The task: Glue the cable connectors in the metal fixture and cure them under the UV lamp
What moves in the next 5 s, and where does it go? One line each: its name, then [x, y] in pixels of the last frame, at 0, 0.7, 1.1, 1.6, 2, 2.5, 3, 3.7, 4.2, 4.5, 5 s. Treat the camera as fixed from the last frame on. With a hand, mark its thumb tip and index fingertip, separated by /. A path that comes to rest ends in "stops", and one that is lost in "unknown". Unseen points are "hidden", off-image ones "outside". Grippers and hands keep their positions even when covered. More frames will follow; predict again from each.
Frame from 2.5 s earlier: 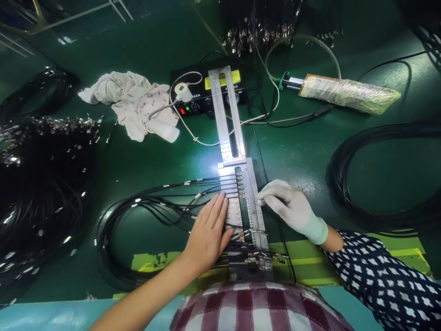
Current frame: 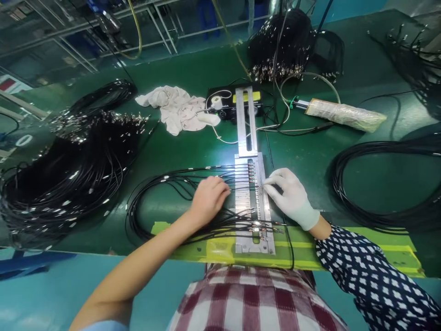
looped bundle of black cables: [165, 196] [169, 187] [172, 182] [173, 183] [169, 189] [168, 189] [168, 190] [169, 185] [173, 182] stops
left hand: [228, 191]/[227, 192] [233, 188]/[238, 187] [233, 186]/[242, 185] [229, 195]/[240, 186] [230, 212]/[233, 213] [247, 200]/[249, 193] [218, 198]/[220, 196] [225, 194]/[238, 185] [219, 194]/[239, 187] [225, 192]/[238, 187] [228, 192]/[239, 188]
right hand: [265, 185]/[264, 187] [272, 180]/[268, 180] [270, 180]/[266, 182] [269, 180]/[266, 182] [273, 183]/[269, 183] [269, 188]/[265, 190] [261, 197]/[261, 197] [268, 185]/[263, 187] stops

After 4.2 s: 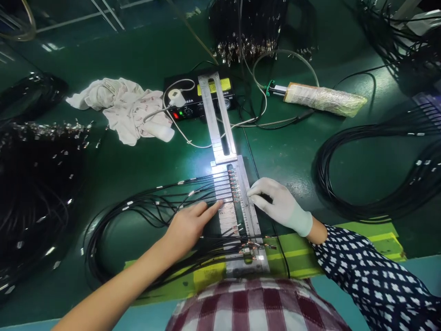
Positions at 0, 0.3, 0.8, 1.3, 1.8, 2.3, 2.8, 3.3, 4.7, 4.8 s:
looped bundle of black cables: [131, 219] [131, 218] [131, 218] [130, 218] [125, 230] [119, 239] [122, 239] [122, 229] [129, 222] [129, 222]
left hand: [198, 215]/[221, 202] [205, 211]/[220, 202] [209, 211]/[221, 203] [207, 217]/[220, 203] [218, 213]/[226, 201] [221, 224]/[227, 211] [179, 248]/[188, 241] [204, 220]/[208, 212] [213, 219]/[225, 208] [214, 221]/[225, 209]

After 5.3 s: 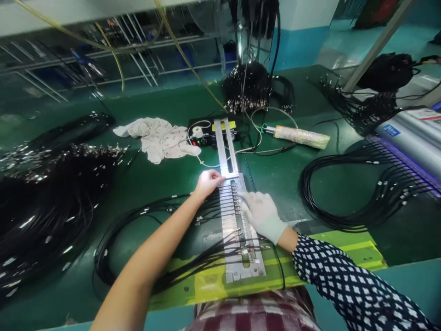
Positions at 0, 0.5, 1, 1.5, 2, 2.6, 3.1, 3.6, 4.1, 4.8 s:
looped bundle of black cables: [141, 225] [141, 225] [147, 221] [157, 187] [159, 192] [162, 191] [169, 186] [174, 183] [173, 184] [171, 189]
grooved metal fixture with hinged lid: [232, 188] [235, 178] stops
left hand: [225, 177]/[221, 178] [226, 167]/[224, 169] [182, 275]/[170, 252] [164, 222]/[161, 208] [197, 231]/[194, 228] [201, 216]/[207, 216] [217, 207]/[220, 207] [217, 208]/[223, 206] [215, 212]/[226, 205] [224, 211]/[225, 214]
right hand: [242, 202]/[240, 195] [245, 190]/[240, 186] [243, 191]/[240, 185] [243, 190]/[240, 185] [244, 193]/[241, 187] [250, 195]/[245, 193] [252, 198]/[247, 196] [252, 198]/[247, 197] [250, 197]/[247, 197] [252, 202]/[248, 201]

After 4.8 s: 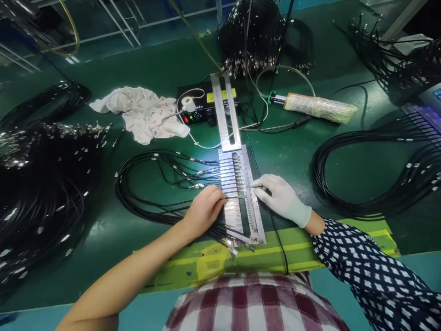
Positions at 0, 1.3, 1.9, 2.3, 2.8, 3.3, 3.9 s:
left hand: [223, 200]/[224, 203] [217, 220]/[221, 214] [204, 211]/[208, 208] [217, 208]/[222, 206] [218, 206]/[223, 203] [215, 208]/[228, 201] [214, 207]/[226, 200]

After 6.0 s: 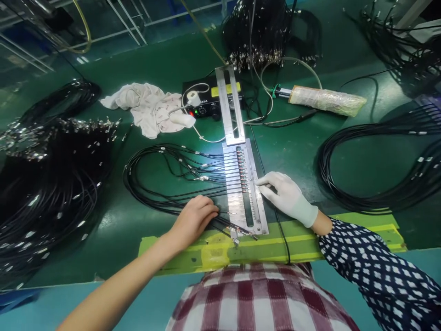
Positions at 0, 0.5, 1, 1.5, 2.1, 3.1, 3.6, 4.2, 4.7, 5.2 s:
looped bundle of black cables: [162, 176] [153, 176] [156, 175] [155, 181] [156, 180] [162, 175] [158, 181] [158, 180] [160, 177] [162, 174]
left hand: [214, 213]/[218, 212] [231, 200]/[238, 198] [230, 202]/[239, 196] [223, 220]/[227, 219] [223, 204]/[226, 205] [221, 212]/[234, 202] [226, 225]/[232, 223] [220, 214]/[227, 212] [211, 209]/[232, 205] [217, 215]/[231, 205]

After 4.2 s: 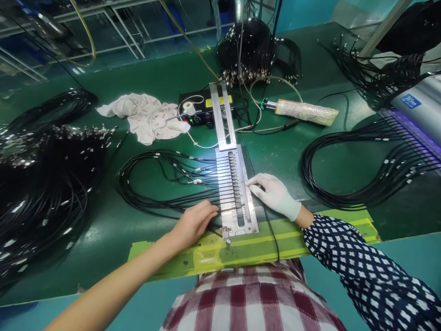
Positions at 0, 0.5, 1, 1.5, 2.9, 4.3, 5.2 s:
left hand: [213, 214]/[220, 212] [205, 210]/[224, 206] [210, 216]/[224, 206] [208, 227]/[213, 223] [215, 218]/[228, 210] [223, 220]/[235, 214] [212, 244]/[219, 239]

